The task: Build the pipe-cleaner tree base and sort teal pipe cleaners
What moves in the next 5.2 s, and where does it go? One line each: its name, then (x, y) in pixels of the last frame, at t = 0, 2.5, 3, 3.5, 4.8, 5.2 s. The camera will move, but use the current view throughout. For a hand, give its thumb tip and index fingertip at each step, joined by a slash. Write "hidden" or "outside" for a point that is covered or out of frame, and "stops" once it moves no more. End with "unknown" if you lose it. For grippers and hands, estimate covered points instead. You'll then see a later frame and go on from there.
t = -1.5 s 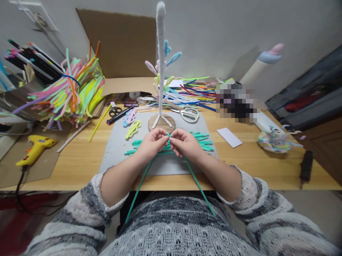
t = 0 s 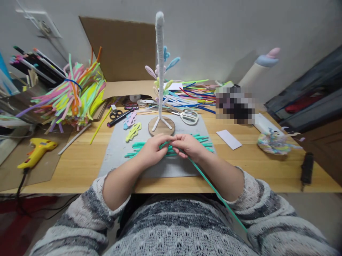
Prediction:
teal pipe cleaner: (122, 212) (139, 191) (139, 191) (137, 192) (134, 181) (132, 138)
teal pipe cleaner: (211, 185) (216, 192) (216, 192) (216, 192) (216, 191) (215, 186)
right hand: (169, 144)/(172, 145) (167, 160)/(170, 161) (166, 161)/(170, 161) (166, 161)/(169, 161) (167, 149)/(170, 151) (170, 143)/(173, 146)

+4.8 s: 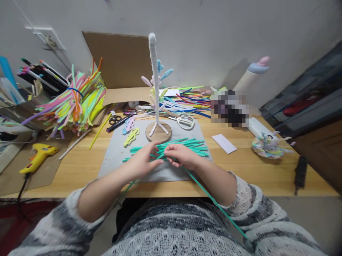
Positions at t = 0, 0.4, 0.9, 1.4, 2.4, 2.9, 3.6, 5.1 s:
teal pipe cleaner: (131, 185) (130, 143) (129, 145) (125, 150) (117, 166) (116, 168) (111, 175) (112, 171)
teal pipe cleaner: (209, 196) (207, 191) (211, 196) (211, 212) (192, 219) (190, 211) (192, 215) (194, 211)
left hand: (161, 161)/(162, 146) (164, 148)/(164, 148) (161, 157)/(164, 154) (158, 164)/(158, 167) (156, 178)/(155, 180) (155, 180)/(152, 184) (156, 183)/(157, 183) (156, 186)/(154, 188)
right hand: (163, 154)/(166, 156) (166, 148)/(169, 151) (168, 156)/(170, 159) (163, 167)/(167, 168) (161, 179)/(164, 183) (161, 182)/(164, 187) (159, 186)/(168, 184) (159, 187)/(164, 187)

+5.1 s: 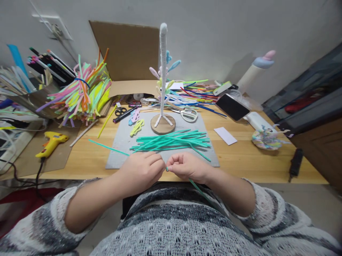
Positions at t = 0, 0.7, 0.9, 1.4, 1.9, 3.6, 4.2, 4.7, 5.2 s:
teal pipe cleaner: (124, 154) (125, 156) (124, 155) (124, 160) (124, 159) (54, 225) hidden hidden hidden
teal pipe cleaner: (198, 188) (195, 194) (195, 195) (195, 195) (194, 200) (167, 176) (155, 162) (145, 154) (163, 157)
teal pipe cleaner: hidden hidden hidden hidden hidden hidden hidden (178, 131) (169, 158)
left hand: (164, 167)/(161, 169) (162, 165)/(160, 169) (163, 167)/(161, 169) (162, 168)/(160, 173) (164, 176)/(161, 178) (133, 187)/(127, 191) (158, 165)/(160, 159) (148, 156)/(149, 159) (165, 159)/(162, 158)
right hand: (166, 169)/(170, 169) (168, 166)/(175, 167) (168, 168)/(171, 168) (168, 170)/(171, 176) (170, 178)/(173, 180) (197, 170)/(196, 173) (161, 156)/(157, 154) (152, 130)/(150, 132) (171, 162)/(169, 166)

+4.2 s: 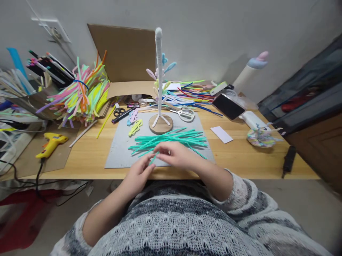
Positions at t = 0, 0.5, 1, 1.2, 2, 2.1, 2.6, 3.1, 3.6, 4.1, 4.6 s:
teal pipe cleaner: (153, 161) (143, 153) (160, 155) (166, 158) (168, 162) (168, 161) (165, 160) (161, 164) (160, 167) (124, 180) (123, 179)
teal pipe cleaner: hidden (175, 130) (166, 156) (172, 161) (172, 162) (172, 161) (192, 191) (196, 190) (200, 192) (200, 192) (201, 196)
left hand: (156, 163)/(158, 158) (146, 155)/(147, 158) (162, 157)/(159, 156) (169, 159)/(166, 160) (173, 164)/(167, 164) (172, 164)/(166, 162) (167, 163)/(168, 163) (164, 165)/(172, 162) (165, 167)/(166, 168) (165, 175)/(170, 172) (164, 177)/(168, 176)
right hand: (158, 154)/(155, 153) (150, 130)/(148, 131) (168, 160)/(166, 163) (174, 166)/(171, 166) (171, 164)/(172, 166) (170, 163)/(171, 166) (168, 157)/(171, 163) (167, 163)/(170, 165) (166, 167)/(172, 170) (171, 174)/(173, 175) (168, 178)/(171, 178)

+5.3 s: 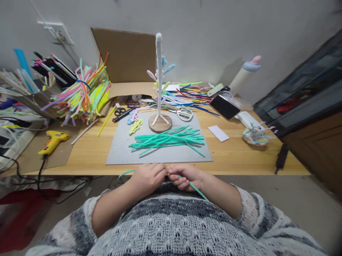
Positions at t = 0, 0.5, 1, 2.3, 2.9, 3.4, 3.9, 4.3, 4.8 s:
teal pipe cleaner: (197, 190) (168, 176) (192, 193) (185, 186) (178, 181) (184, 186) (189, 193) (165, 176) (166, 173)
left hand: (166, 175)/(165, 175) (163, 175)/(163, 178) (165, 175)/(163, 179) (167, 171)/(163, 176) (165, 175)/(163, 179) (169, 178)/(164, 180) (164, 172)/(163, 176) (163, 183)/(162, 184) (155, 180)/(150, 180)
right hand: (168, 173)/(172, 174) (168, 176)/(171, 179) (168, 176)/(172, 175) (170, 170)/(171, 173) (168, 175)/(172, 180) (171, 174)/(173, 179) (169, 173)/(172, 174) (172, 183)/(173, 187) (180, 171)/(179, 176)

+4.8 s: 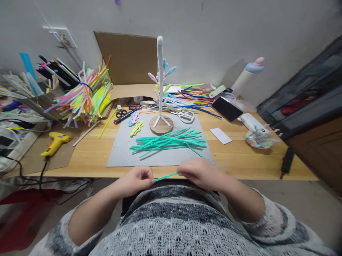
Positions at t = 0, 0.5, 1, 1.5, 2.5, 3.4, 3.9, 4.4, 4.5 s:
teal pipe cleaner: (167, 176) (165, 168) (174, 161) (166, 157) (149, 155) (164, 162) (166, 163) (130, 187) (131, 186)
teal pipe cleaner: hidden hidden hidden hidden (197, 102) (169, 162) (169, 164) (175, 171) (176, 173)
left hand: (155, 183)/(150, 184) (136, 183)/(139, 179) (150, 183)/(147, 191) (163, 162)/(163, 168) (152, 158)/(154, 158) (169, 164)/(167, 161) (168, 164)/(164, 163) (167, 167)/(167, 171) (166, 171)/(171, 173)
right hand: (181, 174)/(180, 179) (201, 160)/(199, 162) (194, 142)/(195, 144) (161, 158)/(164, 161) (199, 99)/(194, 96) (168, 166)/(168, 166) (167, 166)/(168, 166) (168, 162)/(170, 169) (169, 161)/(171, 168)

